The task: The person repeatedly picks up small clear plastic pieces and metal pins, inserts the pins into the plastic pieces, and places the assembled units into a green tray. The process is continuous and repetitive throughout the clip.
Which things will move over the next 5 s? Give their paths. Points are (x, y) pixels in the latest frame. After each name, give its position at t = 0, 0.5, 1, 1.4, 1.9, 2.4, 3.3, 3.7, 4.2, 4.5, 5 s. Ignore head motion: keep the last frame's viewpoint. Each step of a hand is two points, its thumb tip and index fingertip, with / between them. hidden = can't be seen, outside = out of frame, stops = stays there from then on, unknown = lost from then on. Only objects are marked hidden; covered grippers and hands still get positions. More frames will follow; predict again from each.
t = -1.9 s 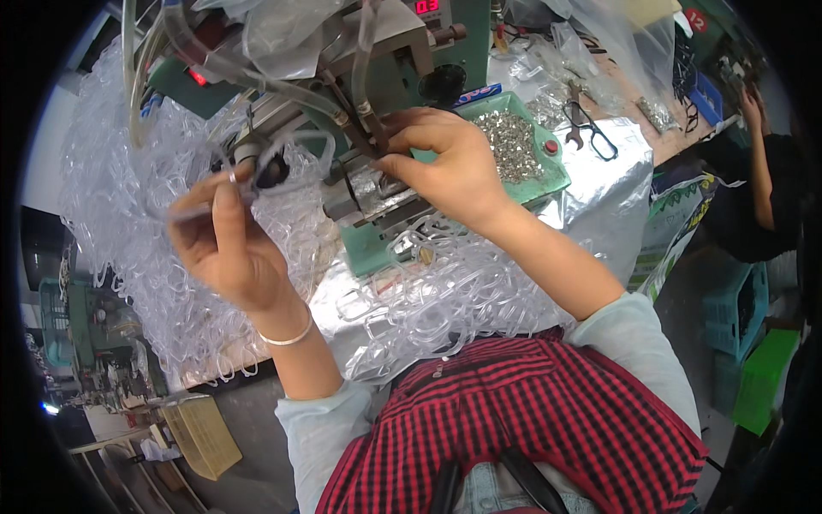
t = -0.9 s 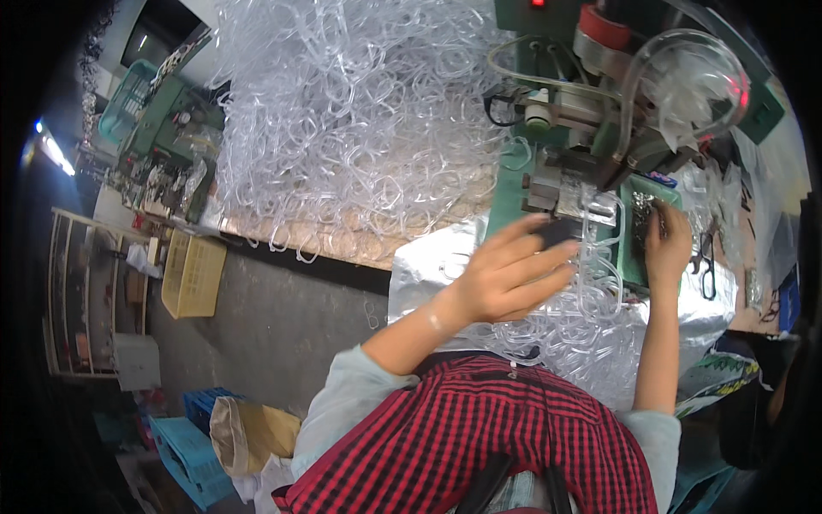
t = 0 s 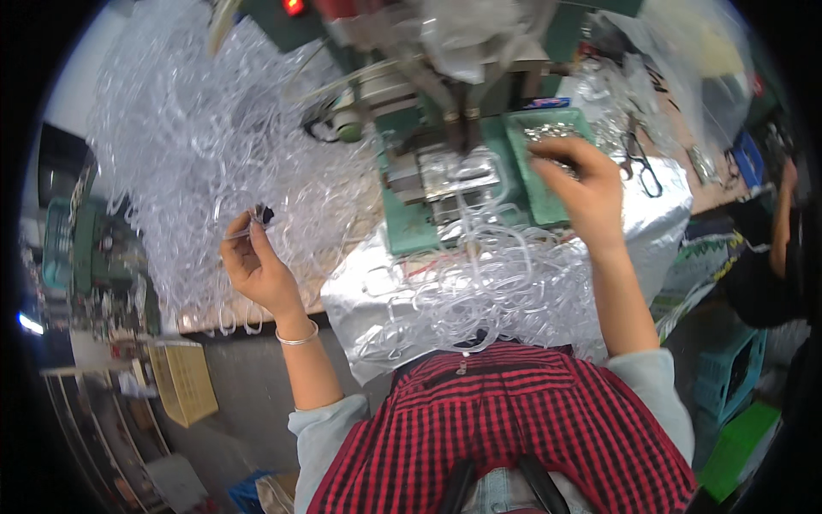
clear plastic eyeglass frame: (248, 216) (454, 304) (493, 221) (489, 229) (482, 216) (482, 216) hidden hidden hidden hidden hidden
clear plastic eyeglass frame: hidden hidden hidden hidden hidden (357, 149) (414, 219) (501, 212) (480, 219) stops
clear plastic eyeglass frame: hidden hidden hidden hidden hidden hidden hidden hidden hidden (304, 213) (280, 192)
bunch of clear plastic eyeglass frames: (503, 293) (503, 293) (503, 293) (503, 293) (563, 294) (570, 314) stops
left hand: (256, 228)/(249, 218) (440, 307)/(446, 298) (467, 239)/(477, 235) (453, 262)/(456, 240) (523, 351)/(528, 308) (361, 168)/(354, 160) (412, 211)/(410, 205) (474, 235)/(480, 230) (314, 276)/(327, 266) (298, 218)/(300, 211) (285, 183)/(290, 193)
right hand: (540, 166)/(538, 148) (470, 146)/(478, 104) (553, 162)/(556, 148) (562, 155)/(566, 148) (576, 149)/(577, 138) (543, 148)/(539, 134) (517, 165)/(516, 126) (564, 159)/(566, 151) (562, 140)/(562, 132) (551, 146)/(551, 139) (495, 147)/(497, 120)

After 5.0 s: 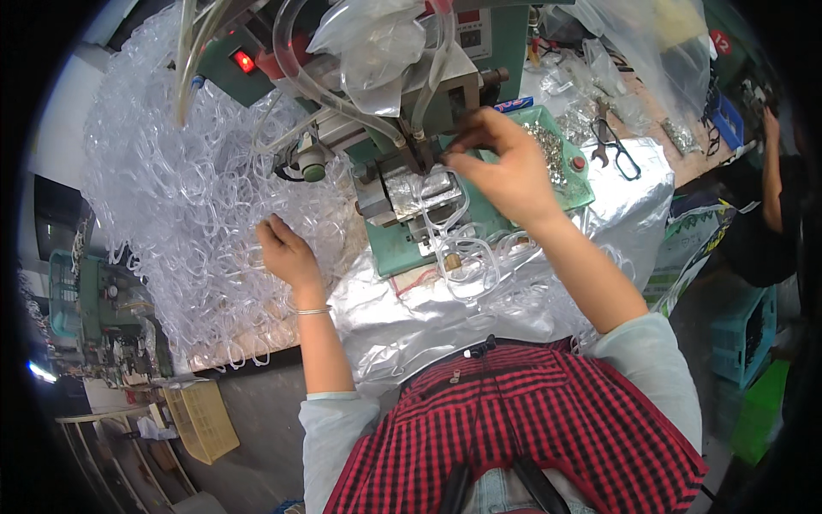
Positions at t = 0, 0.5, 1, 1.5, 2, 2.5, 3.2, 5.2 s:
clear plastic eyeglass frame: (270, 229) (247, 256) (464, 228) (467, 225) (467, 225) (467, 225) hidden hidden
clear plastic eyeglass frame: hidden hidden hidden hidden (225, 349) (208, 340) (278, 179) (459, 234)
left hand: (273, 220)/(279, 228) (259, 255)/(249, 250) (447, 252)/(448, 248) (263, 312)/(251, 306) (243, 347)/(240, 347) (211, 348)/(209, 341) (272, 201)/(272, 174) (436, 220)/(465, 235)
right hand: (458, 162)/(457, 135) (438, 177)/(439, 131) (523, 165)/(524, 156) (546, 146)/(543, 136) (546, 158)/(543, 149) (499, 140)/(495, 130) (427, 169)/(435, 139) (541, 177)/(546, 170)

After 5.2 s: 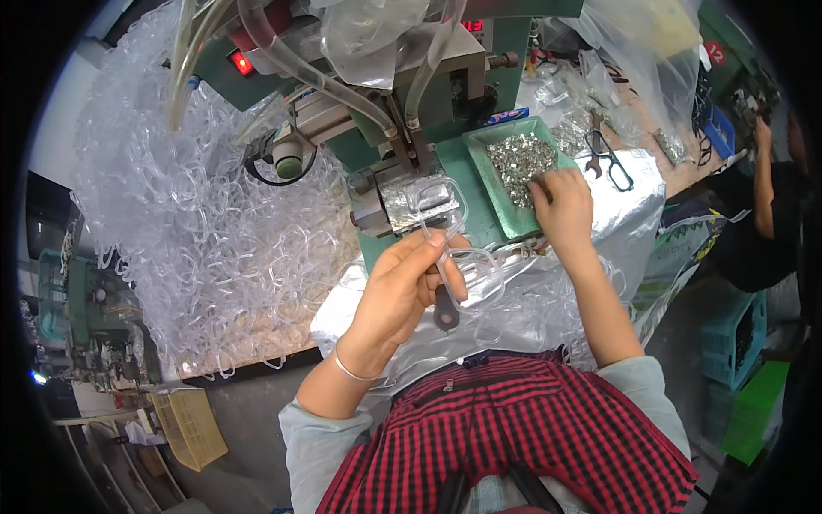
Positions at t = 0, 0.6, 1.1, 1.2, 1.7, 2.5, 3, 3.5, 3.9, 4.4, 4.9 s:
clear plastic eyeglass frame: (453, 244) (456, 242) (492, 219) (492, 219) (492, 219) hidden hidden hidden hidden hidden hidden
clear plastic eyeglass frame: hidden hidden (229, 349) (232, 345) (249, 280) (435, 243) (457, 246) (455, 248) (455, 248) (455, 248) hidden
clear plastic eyeglass frame: hidden hidden hidden hidden hidden hidden hidden hidden (310, 252) (277, 227) (456, 243)
left hand: (435, 232)/(463, 247) (428, 253)/(449, 251) (254, 344)/(249, 337) (259, 347)/(256, 337) (253, 290)/(249, 285) (417, 263)/(419, 256) (449, 274)/(451, 264) (279, 282)/(278, 274) (321, 277)/(324, 265) (264, 235)/(245, 226) (432, 260)/(433, 258)
right hand: (536, 188)/(542, 181) (508, 151)/(509, 138) (531, 148)/(529, 135) (522, 145)/(519, 134) (500, 165)/(498, 141) (510, 174)/(508, 159) (514, 156)/(512, 146) (514, 150)/(511, 139) (523, 180)/(519, 169) (433, 175)/(440, 131) (518, 174)/(521, 158)

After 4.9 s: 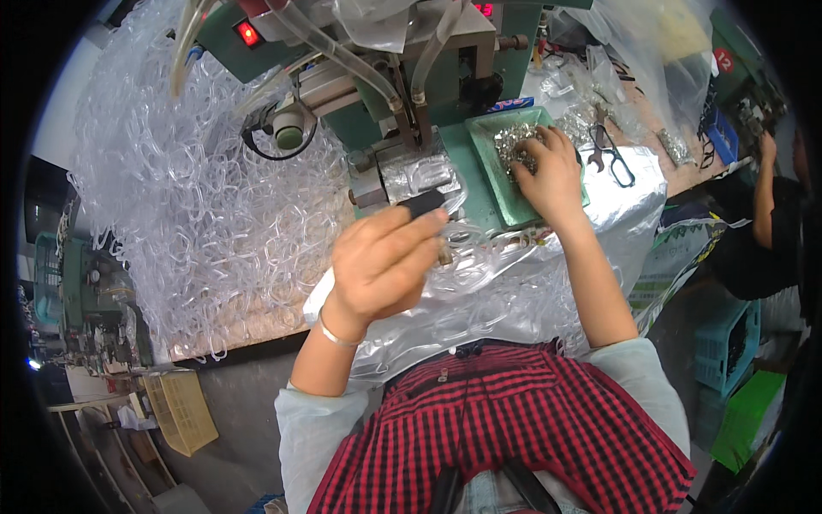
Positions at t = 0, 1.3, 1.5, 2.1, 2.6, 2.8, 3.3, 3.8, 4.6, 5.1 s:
clear plastic eyeglass frame: hidden (285, 225) (267, 229) (264, 172) (456, 229) (463, 225) (448, 228) (448, 228) hidden hidden
clear plastic eyeglass frame: hidden hidden hidden hidden hidden hidden hidden (282, 218) (382, 213) (455, 217)
left hand: (428, 243)/(428, 240) (296, 242)/(295, 231) (269, 224)/(260, 220) (261, 191)/(240, 177) (438, 239)/(440, 242) (437, 249)/(444, 243) (316, 267)/(321, 260) (285, 224)/(284, 217) (375, 215)/(363, 208) (414, 248)/(412, 233)
right hand: (517, 162)/(521, 146) (535, 174)/(531, 162) (453, 154)/(450, 121) (434, 170)/(438, 118) (525, 165)/(527, 156) (532, 158)/(530, 147) (517, 152)/(518, 144) (481, 162)/(476, 148) (467, 169)/(460, 137) (536, 156)/(533, 147)

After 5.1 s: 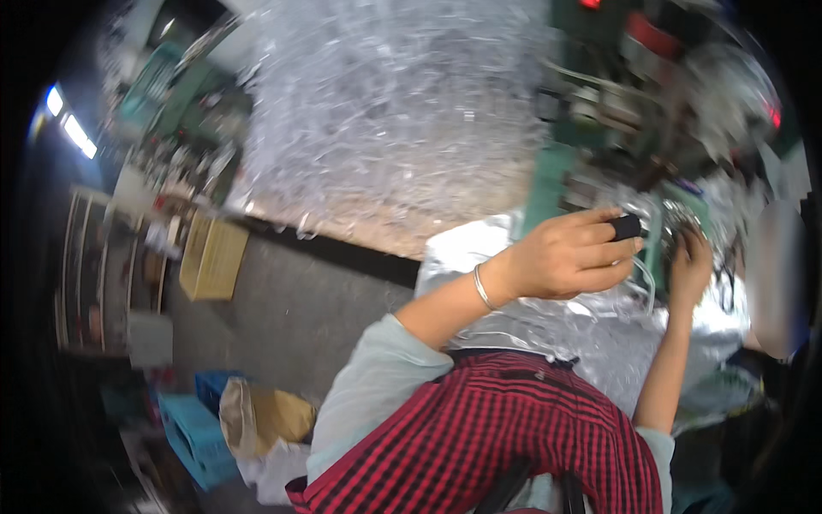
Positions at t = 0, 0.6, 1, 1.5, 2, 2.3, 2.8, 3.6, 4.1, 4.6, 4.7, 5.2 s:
clear plastic eyeglass frame: hidden (313, 191) (369, 175) (463, 128) (644, 250) (636, 257) (633, 259) (633, 259) hidden hidden hidden hidden
clear plastic eyeglass frame: hidden hidden hidden hidden hidden hidden hidden (467, 167) (569, 86) (578, 80) (581, 78) (596, 166)
left hand: (591, 253)/(598, 240) (323, 186)/(311, 186) (381, 182)/(376, 177) (429, 134)/(427, 115) (604, 259)/(618, 254) (609, 260)/(614, 264) (385, 221)/(378, 207) (468, 172)/(465, 170) (546, 96)/(533, 74) (559, 89)/(546, 71) (562, 89)/(548, 71) (577, 176)/(567, 149)
right hand: (684, 239)/(685, 229) (698, 228)/(699, 216) (678, 233)/(680, 220) (642, 191)/(666, 153) (673, 237)/(683, 221) (673, 224)/(680, 219) (713, 266)/(713, 254) (657, 203)/(668, 176) (635, 183)/(656, 153) (632, 185)/(646, 166) (634, 187)/(647, 168) (640, 195)/(651, 164)

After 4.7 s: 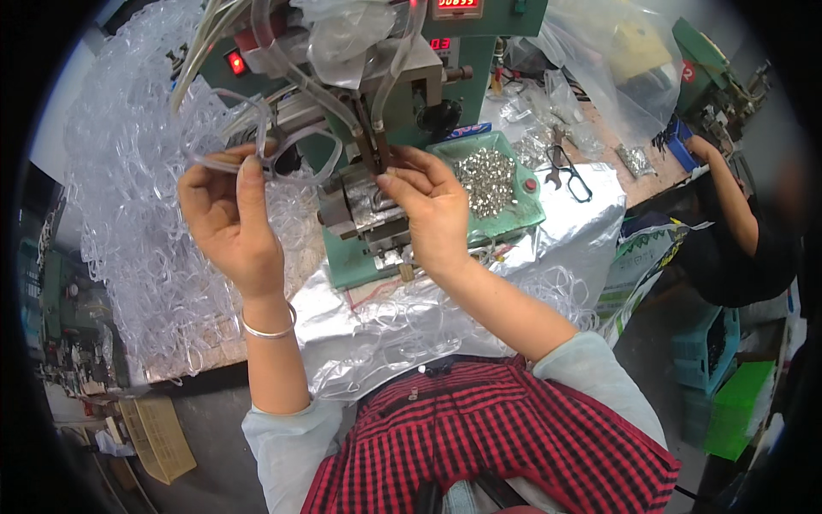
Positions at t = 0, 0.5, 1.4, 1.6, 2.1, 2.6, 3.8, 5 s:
clear plastic eyeglass frame: (261, 140) (284, 212) (409, 240) (419, 237) (414, 241) (414, 241) hidden hidden
clear plastic eyeglass frame: hidden hidden hidden hidden hidden (229, 274) (262, 149) (247, 204)
left hand: (248, 163)/(233, 156) (282, 228)/(253, 218) (402, 264)/(396, 265) (399, 281)/(402, 269) (257, 341)/(254, 332) (231, 286)/(225, 271) (274, 171)/(244, 165) (248, 215)/(228, 207)
right hand: (386, 181)/(396, 154) (393, 184)/(393, 149) (470, 181)/(471, 171) (489, 165)/(490, 155) (481, 158)/(480, 150) (487, 172)/(482, 164) (480, 180)/(484, 170) (386, 183)/(399, 150)

